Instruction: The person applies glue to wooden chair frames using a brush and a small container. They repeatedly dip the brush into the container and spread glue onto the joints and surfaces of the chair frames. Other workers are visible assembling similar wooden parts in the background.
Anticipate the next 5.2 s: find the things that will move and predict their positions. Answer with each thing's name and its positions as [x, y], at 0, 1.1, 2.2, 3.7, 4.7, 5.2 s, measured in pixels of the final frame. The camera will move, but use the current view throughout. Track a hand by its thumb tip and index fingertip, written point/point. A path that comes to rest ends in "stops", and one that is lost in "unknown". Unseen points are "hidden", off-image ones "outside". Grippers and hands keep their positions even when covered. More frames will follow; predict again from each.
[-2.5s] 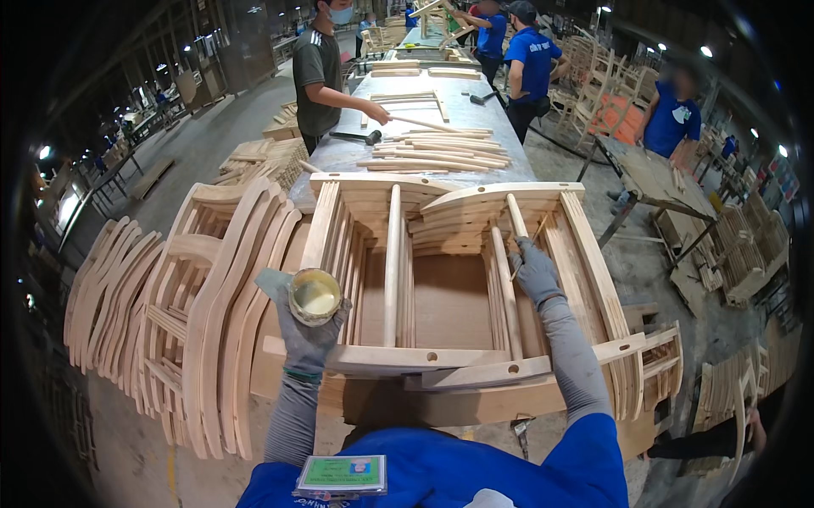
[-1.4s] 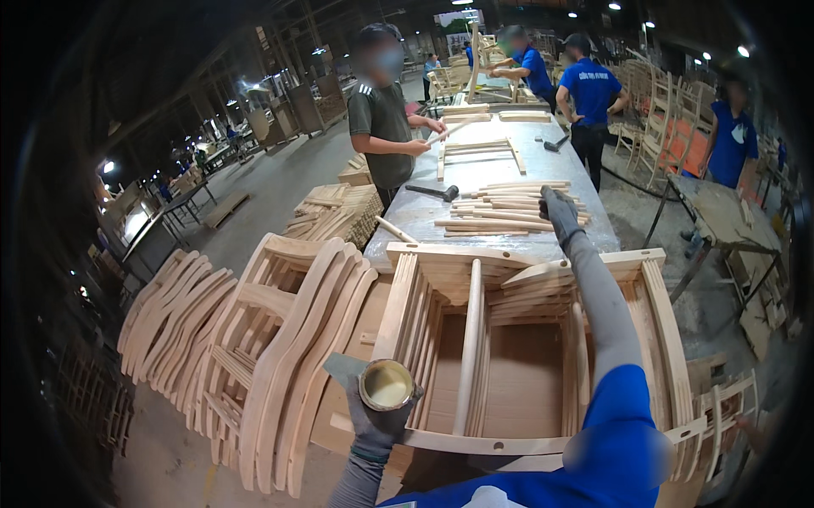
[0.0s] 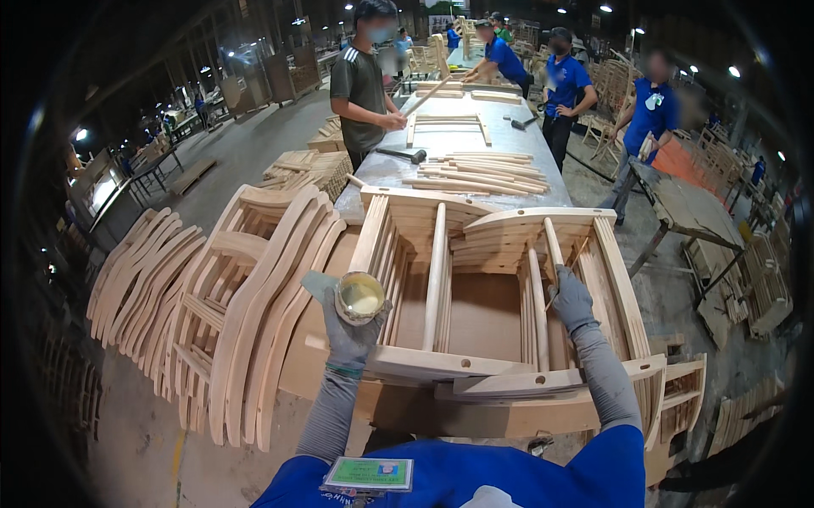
small round glue container: [360, 297] [358, 300] [345, 324] [373, 308] [639, 386] [651, 337]
thin glue brush stick: [567, 272] hidden hidden [542, 236] [668, 375] [667, 336]
left hand: [326, 292]/[355, 280] [327, 292]/[354, 282] [311, 311]/[345, 300] [340, 297]/[368, 287] [626, 354]/[639, 360] [659, 334]/[652, 318]
right hand: [552, 288]/[559, 264] [532, 154]/[531, 159] [507, 160]/[506, 164] [576, 252]/[567, 247] [671, 377]/[670, 370] [676, 381]/[668, 377]

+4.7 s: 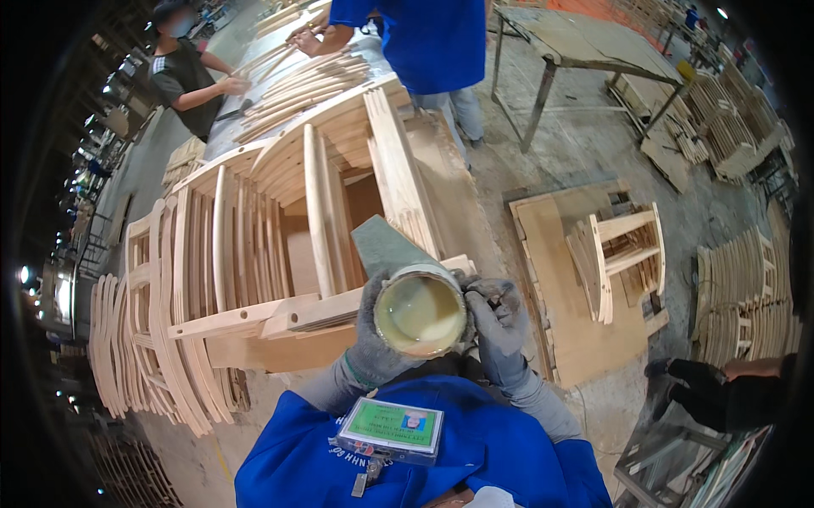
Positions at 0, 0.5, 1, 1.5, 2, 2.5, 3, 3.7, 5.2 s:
small round glue container: [420, 312] [383, 252] [416, 205] [431, 131] [343, 74] [323, 72] [326, 27] [349, 21] [376, 59]
thin glue brush stick: [468, 295] [435, 238] [446, 173] [446, 108] [354, 61] hidden hidden hidden hidden
curved wooden dowel: hidden hidden hidden hidden hidden [302, 49] [294, 68] [271, 57] [257, 53]
left hand: [366, 278]/[423, 271] [395, 245]/[397, 216] [417, 188]/[400, 179] [442, 119]/[408, 114] [328, 73]/[321, 67] [321, 64]/[299, 86] [319, 28]/[308, 42] [335, 25]/[327, 32] [367, 50]/[350, 79]
right hand: [475, 298]/[473, 285] [538, 280]/[525, 272] [557, 164]/[547, 165] [570, 116]/[563, 118] [467, 54]/[461, 52] [325, 42]/[322, 43] [320, 57]/[321, 57] [294, 53]/[292, 49] [338, 63]/[333, 58]

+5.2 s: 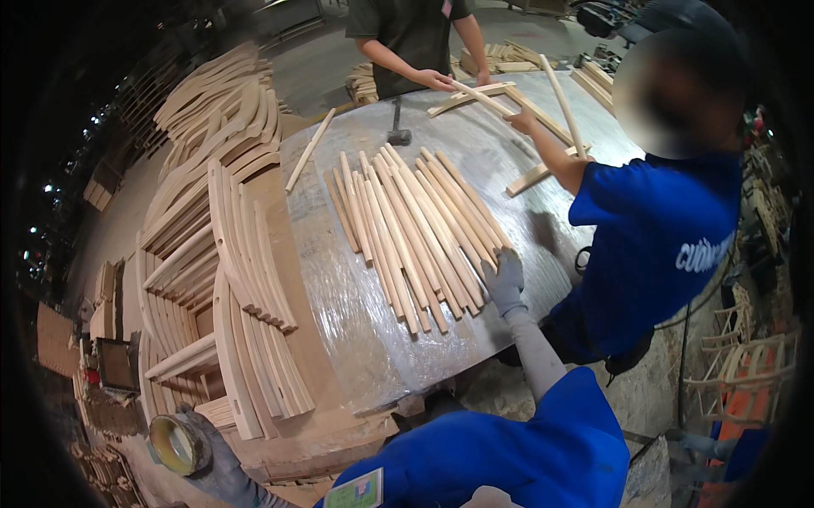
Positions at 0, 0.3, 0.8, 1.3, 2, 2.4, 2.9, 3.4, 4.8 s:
small round glue container: [178, 444] [167, 439] [145, 441] [151, 450] hidden hidden hidden hidden [191, 474]
curved wooden dowel: [483, 99] [483, 99] [483, 99] [491, 190] [487, 195] stops
curved wooden dowel: [563, 104] [563, 104] [563, 104] [563, 104] [563, 104] [556, 145] [506, 193] [666, 505] [502, 176]
left hand: [173, 441]/[169, 417] [161, 437]/[156, 413] [152, 428]/[139, 418] [153, 453]/[143, 438] [214, 334]/[206, 310] [225, 338]/[215, 314] [334, 284]/[324, 255] [418, 309]/[415, 269] [201, 452]/[180, 449]
right hand: [482, 263]/[494, 249] [450, 350]/[460, 335] [472, 302]/[499, 273] [515, 224]/[517, 216] [484, 283]/[480, 280] [484, 288]/[482, 286] [482, 256]/[486, 237] [663, 492]/[658, 485] [475, 224]/[484, 226]

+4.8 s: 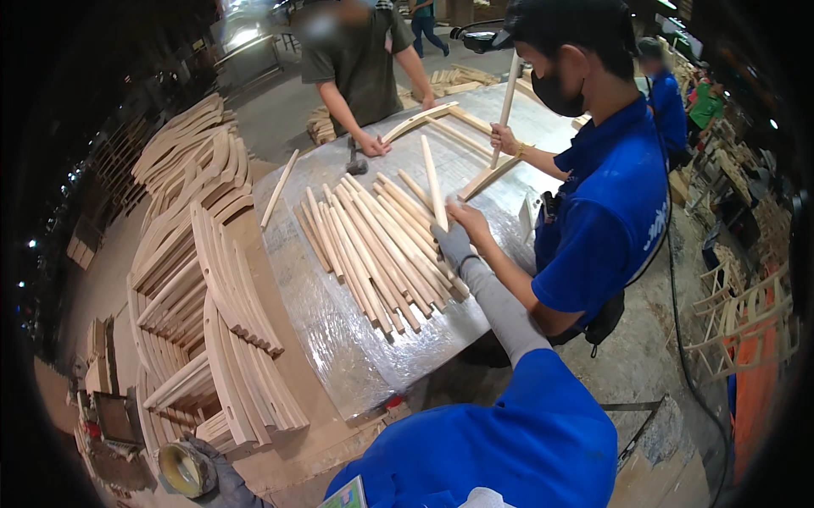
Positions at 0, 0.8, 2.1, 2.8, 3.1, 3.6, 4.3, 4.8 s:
small round glue container: [184, 470] outside hidden hidden hidden hidden [90, 436] [87, 367]
thin glue brush stick: hidden hidden hidden hidden hidden hidden [95, 430] [91, 359]
curved wooden dowel: [434, 182] [421, 166] hidden hidden hidden hidden hidden hidden
left hand: [193, 446]/[174, 446] [198, 507]/[191, 491] unknown
right hand: [421, 231]/[432, 232] [365, 301]/[361, 291] [288, 476]/[270, 461] [290, 458]/[277, 444] [281, 466]/[281, 449] [258, 473]/[263, 461] [142, 438]/[145, 430] [92, 364]/[94, 352]

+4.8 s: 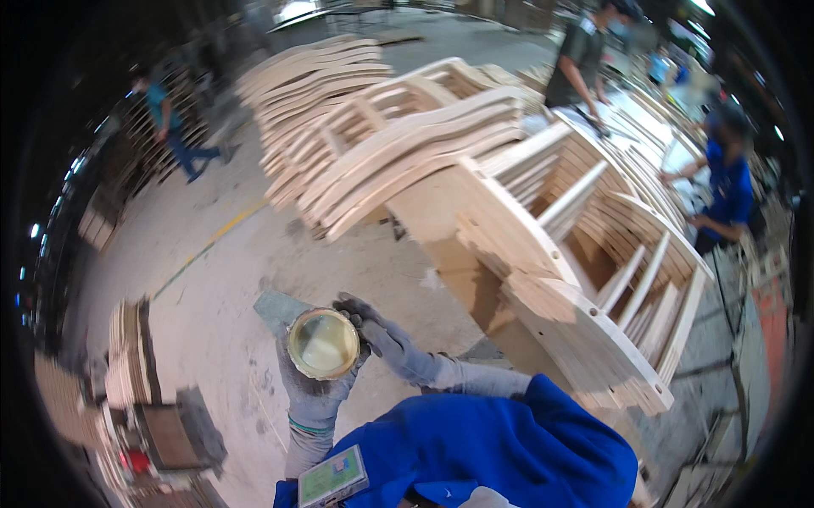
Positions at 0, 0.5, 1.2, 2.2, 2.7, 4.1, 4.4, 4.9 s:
small round glue container: [323, 344] [443, 187] [475, 126] [475, 132] [475, 131] [486, 140] stops
thin glue brush stick: [352, 316] [519, 161] [599, 208] [571, 196] [573, 193] [554, 188] [555, 192] [563, 198]
left hand: [279, 335]/[313, 313] [413, 162]/[451, 162] [455, 110]/[480, 114] [459, 115]/[481, 121] [458, 115]/[478, 120] [465, 121]/[490, 127] stops
right hand: [359, 328]/[343, 299] [526, 176]/[516, 169] [594, 209]/[603, 200] [546, 197]/[560, 185] [544, 196]/[558, 185] [552, 186]/[555, 177] [552, 190]/[555, 189] [552, 194]/[556, 190]

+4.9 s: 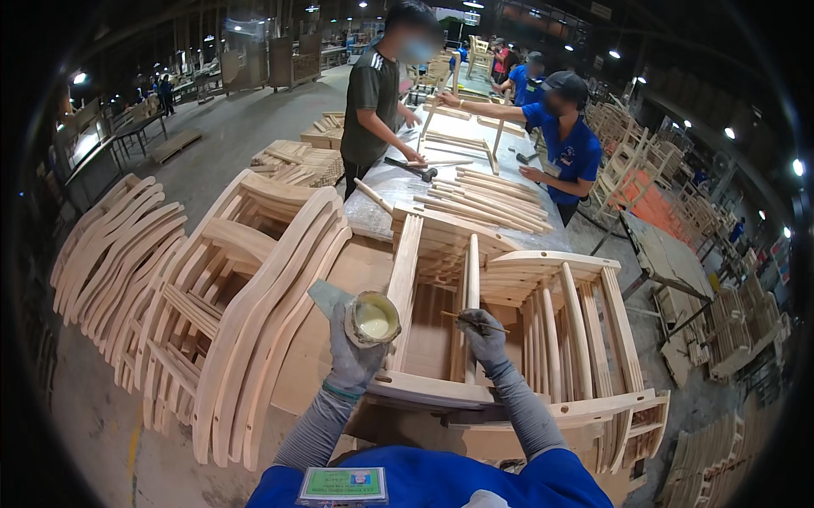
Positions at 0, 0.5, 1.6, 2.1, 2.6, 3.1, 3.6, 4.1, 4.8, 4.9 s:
small round glue container: [373, 319] [369, 319] [366, 320] [352, 318] [362, 320] [364, 320] [367, 324] [358, 325] stops
thin glue brush stick: [474, 321] [473, 323] [470, 322] [492, 308] [455, 313] [425, 308] [423, 300] [527, 218] [515, 213] [512, 214]
left hand: [336, 310]/[367, 300] [334, 309]/[366, 300] [331, 308]/[363, 298] [319, 307]/[353, 295] [326, 306]/[358, 295] stops
right hand: [461, 323]/[462, 316] [455, 324]/[458, 323] [454, 323]/[457, 321] [477, 309]/[478, 304] [434, 319]/[434, 308] [410, 314]/[409, 305] [432, 294]/[422, 292] [517, 212]/[519, 217] [502, 217]/[505, 220] [501, 217]/[504, 220]

